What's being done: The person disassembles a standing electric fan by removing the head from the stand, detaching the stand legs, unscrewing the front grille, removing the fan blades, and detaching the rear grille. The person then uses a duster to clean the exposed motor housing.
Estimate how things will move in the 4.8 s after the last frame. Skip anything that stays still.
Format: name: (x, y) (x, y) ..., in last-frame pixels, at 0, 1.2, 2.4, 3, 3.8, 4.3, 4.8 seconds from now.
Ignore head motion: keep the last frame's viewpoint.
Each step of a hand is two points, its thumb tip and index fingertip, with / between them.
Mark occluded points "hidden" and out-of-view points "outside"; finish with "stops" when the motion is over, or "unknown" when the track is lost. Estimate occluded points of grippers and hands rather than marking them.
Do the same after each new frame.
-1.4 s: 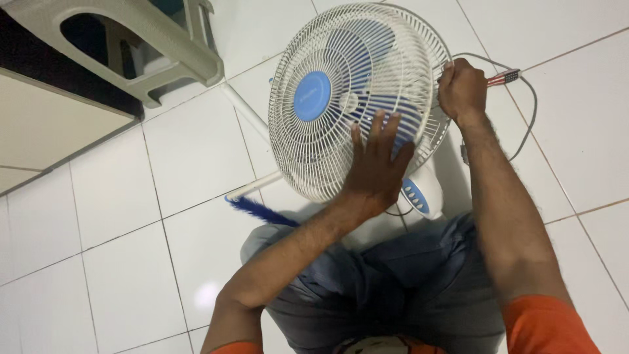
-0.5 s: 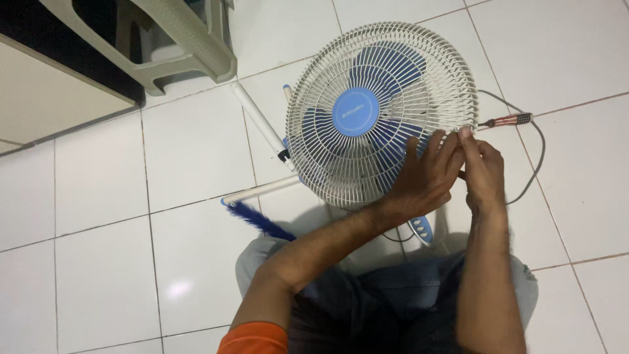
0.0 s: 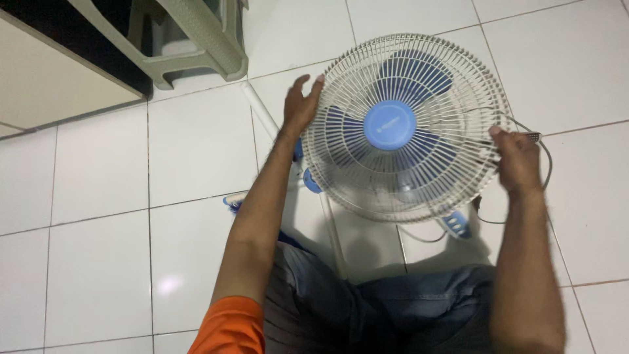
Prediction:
white front grille with blue center badge: (403, 128) (404, 172) (420, 174) (421, 172) (422, 169) (429, 167) (433, 166)
blue three-blade fan propeller: (395, 123) (395, 162) (406, 164) (409, 163) (404, 161) (407, 160) (411, 159)
white rear wire grille: (408, 130) (381, 163) (401, 163) (402, 161) (399, 155) (405, 155) (411, 156)
left hand: (321, 81)/(308, 77) (335, 134)/(344, 122) (341, 122)/(353, 117) (360, 108)/(369, 113) (354, 109)/(364, 108) (347, 126)/(347, 124) (343, 132)/(341, 130)
right hand: (495, 131)/(496, 143) (395, 97)/(433, 75) (365, 140)/(401, 94) (368, 145)/(389, 95) (379, 140)/(403, 89) (374, 139)/(398, 89) (369, 142)/(393, 91)

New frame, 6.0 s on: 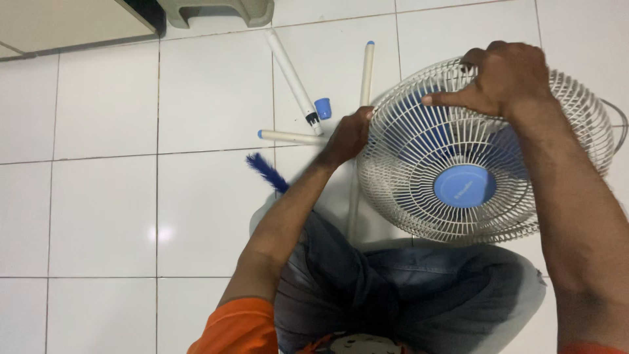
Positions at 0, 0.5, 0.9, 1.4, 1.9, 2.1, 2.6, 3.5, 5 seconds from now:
white front grille with blue center badge: (480, 157) (505, 144) (528, 141) (518, 125) (387, 98) (276, 75) (226, 84) (217, 135) (211, 122)
blue three-blade fan propeller: (457, 146) (428, 130) (448, 142) (473, 164) (473, 164) (473, 164) (473, 164) (473, 164) (473, 148)
white rear wire grille: (472, 143) (438, 115) (463, 127) (477, 137) stops
small white blade cap: hidden (435, 140) (449, 151) (460, 157) (473, 164) (473, 164) (473, 164) (473, 164) (477, 153)
left hand: (368, 111)/(375, 110) (344, 108)/(347, 99) (370, 111)/(368, 95) (385, 137)/(372, 94) (279, 147)/(238, 98) (205, 120)/(186, 105) (183, 155)/(199, 139) (189, 183)/(204, 171) (455, 161)/(444, 153)
right hand: (430, 109)/(468, 61) (504, 95)/(558, 50) (583, 85)/(624, 67) outside outside/(613, 49) (555, 116)/(573, 87) (511, 222)/(513, 219) (501, 215)/(503, 217) (463, 150)/(478, 156)

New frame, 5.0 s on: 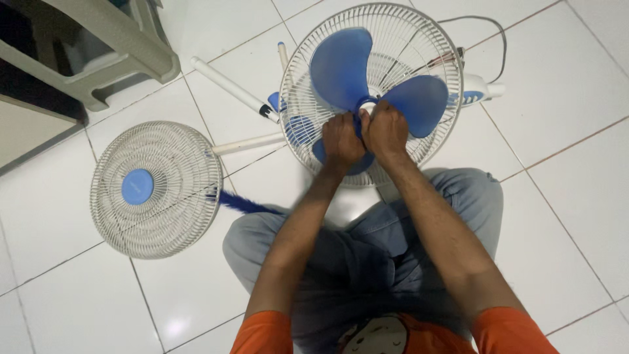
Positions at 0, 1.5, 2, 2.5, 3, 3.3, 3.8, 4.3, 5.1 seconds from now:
left hand: (363, 123)/(353, 121) (371, 122)/(359, 119) (373, 128)/(358, 121) (382, 132)/(359, 119) (375, 131)/(360, 122) (373, 134)/(360, 120) (376, 131)/(358, 119) (367, 127)/(354, 119) (361, 117)/(350, 118)
right hand: (363, 112)/(378, 111) (364, 109)/(379, 108) (366, 117)/(374, 113) (375, 125)/(373, 112) (368, 117)/(377, 113) (370, 104)/(384, 110) (371, 108)/(384, 112) (363, 109)/(376, 112) (358, 117)/(371, 113)

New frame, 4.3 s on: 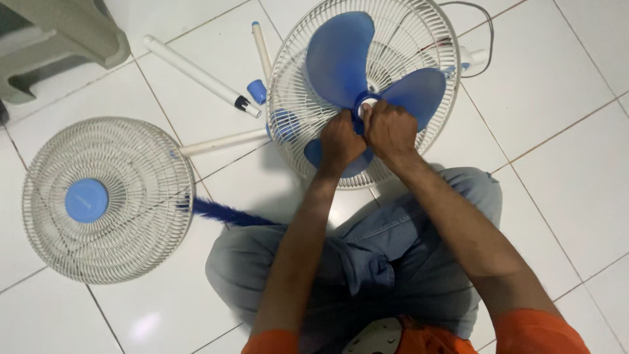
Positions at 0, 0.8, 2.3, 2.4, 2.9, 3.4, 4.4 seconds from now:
right hand: (364, 109)/(378, 112) (360, 118)/(374, 114) stops

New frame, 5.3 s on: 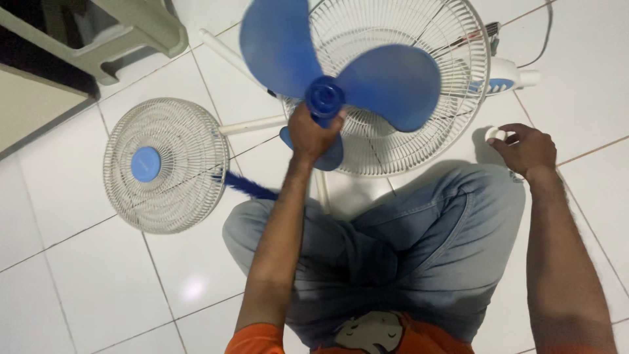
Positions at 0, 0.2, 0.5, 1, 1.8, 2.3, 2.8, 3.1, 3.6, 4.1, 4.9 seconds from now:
blue three-blade fan propeller: (324, 96) (306, 97) (278, 97) (249, 94) (197, 110) (207, 110) (211, 112) (205, 107) stops
small white blade cap: (494, 136) (493, 135) (492, 138) (472, 157) stops
left hand: (344, 113)/(326, 104) (325, 109)/(312, 99) (301, 103)/(289, 96) (270, 95)/(257, 96) (218, 112)/(206, 125) (226, 113)/(211, 127) (231, 107)/(204, 115) (279, 87)/(254, 86) (285, 91)/(280, 82) stops
right hand: (491, 141)/(504, 132) (487, 142)/(499, 132) (486, 147)/(497, 135) (491, 148)/(506, 133) (451, 167)/(456, 160) (431, 164)/(437, 157) (380, 127)/(396, 112) (357, 99)/(376, 94) (359, 99)/(372, 86) (360, 105)/(367, 84) (356, 101)/(360, 87)

